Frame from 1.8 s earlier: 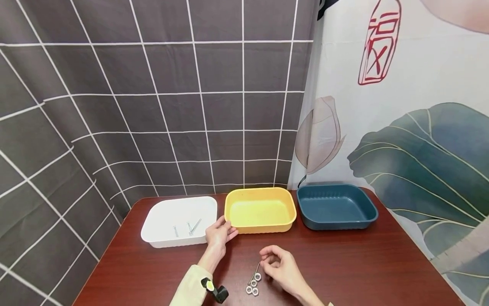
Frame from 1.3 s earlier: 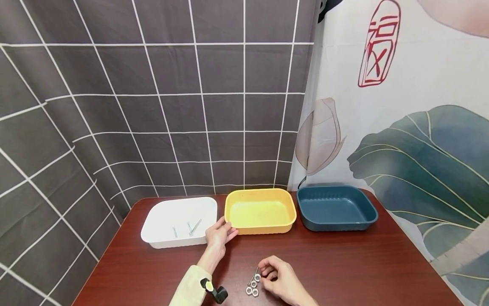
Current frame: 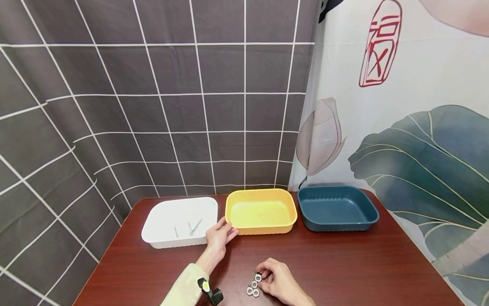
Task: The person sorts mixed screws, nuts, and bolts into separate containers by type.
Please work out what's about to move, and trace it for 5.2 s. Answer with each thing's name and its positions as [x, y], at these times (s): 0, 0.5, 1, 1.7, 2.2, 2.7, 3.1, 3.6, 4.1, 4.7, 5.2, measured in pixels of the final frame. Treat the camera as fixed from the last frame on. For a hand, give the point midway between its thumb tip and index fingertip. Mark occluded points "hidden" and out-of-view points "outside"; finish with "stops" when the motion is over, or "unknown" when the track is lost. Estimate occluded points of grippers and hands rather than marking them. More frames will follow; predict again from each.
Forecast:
silver hex nut: [258, 277] [258, 277] [258, 277] [270, 237] [269, 214] [267, 210] [267, 210] [269, 223] stops
right hand: [260, 282] [260, 282] [260, 281] [272, 241] [271, 218] [269, 213] [269, 212] [270, 210] [268, 214] [268, 231] [268, 244]

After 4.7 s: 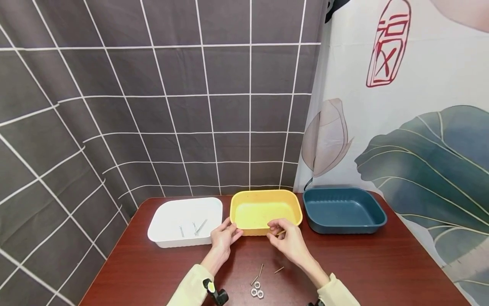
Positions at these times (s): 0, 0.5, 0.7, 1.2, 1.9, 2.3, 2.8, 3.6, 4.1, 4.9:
silver hex nut: [261, 294] [261, 294] [261, 294] [261, 294] [261, 294] [261, 294] [260, 294] [263, 289] [267, 266] [272, 229]
right hand: [272, 233] [272, 246] [271, 252] [264, 274] [262, 289] [261, 291] [260, 293] [264, 293] [269, 269] [274, 232]

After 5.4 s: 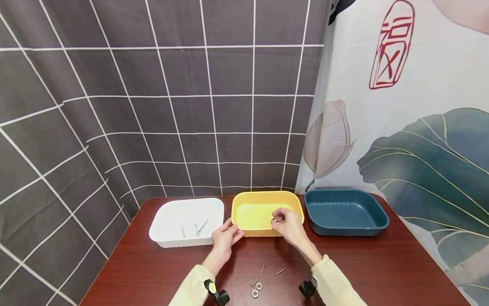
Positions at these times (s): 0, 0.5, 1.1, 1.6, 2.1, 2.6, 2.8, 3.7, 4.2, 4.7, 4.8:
right hand: [276, 221] [277, 218] [280, 214] [275, 223] [271, 242] [267, 267] [264, 276] [261, 289] [259, 291] stops

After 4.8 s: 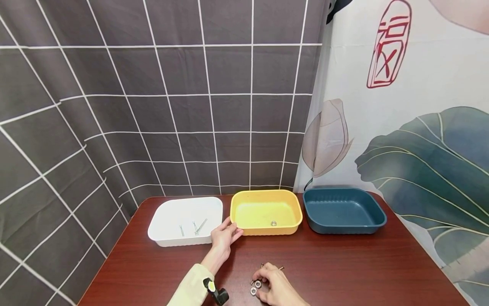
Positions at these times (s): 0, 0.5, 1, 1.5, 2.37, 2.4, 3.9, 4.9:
silver hex nut: [258, 284] [258, 284] [260, 285] [266, 272] [276, 227] [276, 226] hidden hidden
right hand: [257, 290] [258, 290] [262, 290] [267, 277] [278, 230] [278, 229] [279, 226] [267, 265]

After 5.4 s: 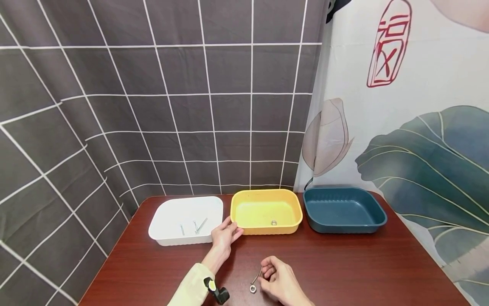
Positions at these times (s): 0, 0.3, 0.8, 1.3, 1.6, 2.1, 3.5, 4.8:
silver hex nut: [253, 288] [253, 288] [253, 288] [253, 288] [252, 288] [253, 288] [273, 239] hidden
right hand: [263, 276] [261, 282] [257, 285] [255, 288] [255, 289] [257, 293] [277, 244] [282, 215]

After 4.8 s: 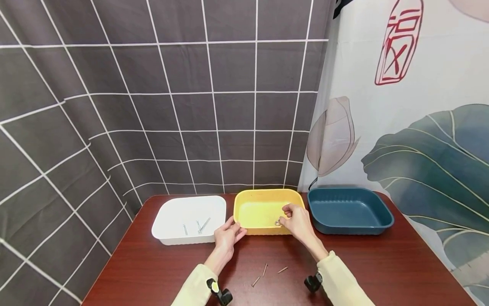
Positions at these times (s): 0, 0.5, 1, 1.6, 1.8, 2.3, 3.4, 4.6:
left hand: [240, 222] [240, 222] [239, 222] [234, 239] [232, 249] [236, 269] [245, 272] [259, 276]
right hand: [286, 216] [298, 211] [340, 212] [396, 222] [400, 224] [398, 222] stops

